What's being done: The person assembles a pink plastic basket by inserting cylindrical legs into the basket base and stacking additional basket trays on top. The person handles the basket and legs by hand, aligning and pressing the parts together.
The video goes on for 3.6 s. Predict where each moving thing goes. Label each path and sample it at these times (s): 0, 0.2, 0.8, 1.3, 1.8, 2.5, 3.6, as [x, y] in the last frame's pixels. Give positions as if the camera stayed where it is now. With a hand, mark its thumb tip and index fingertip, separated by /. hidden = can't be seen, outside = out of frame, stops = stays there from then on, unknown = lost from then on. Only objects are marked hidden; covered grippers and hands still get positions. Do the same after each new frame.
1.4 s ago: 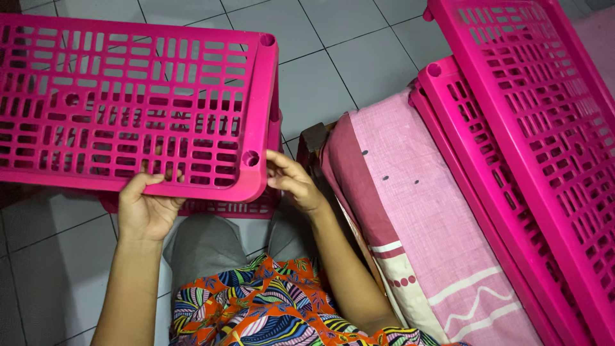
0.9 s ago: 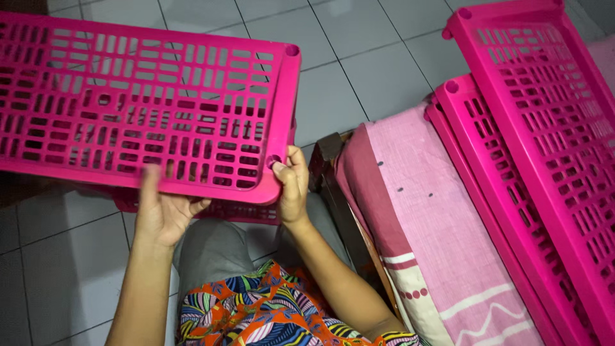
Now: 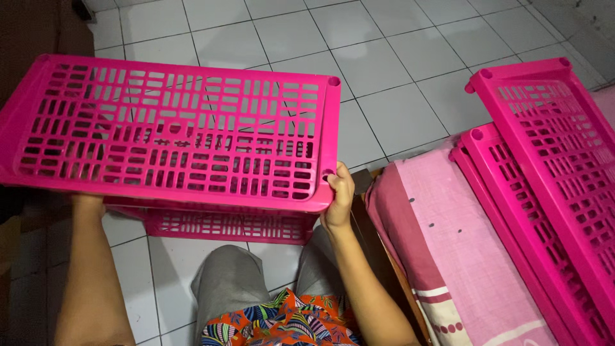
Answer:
pink plastic tiered basket rack: [183, 144] [183, 147] [192, 151] [195, 144] [203, 130] [234, 122] [299, 122]
left hand: [95, 162]/[85, 151] [90, 150]/[94, 139] [120, 153]/[115, 143] [144, 188]/[118, 173] [112, 184]/[64, 179] [140, 195]/[132, 193] [248, 203]/[247, 185]
right hand: [332, 178]/[324, 165] [333, 179]/[338, 158] [308, 218]/[315, 205] [310, 203]/[315, 196] [318, 176]/[323, 173] [322, 144]/[353, 145] [250, 209]/[232, 187]

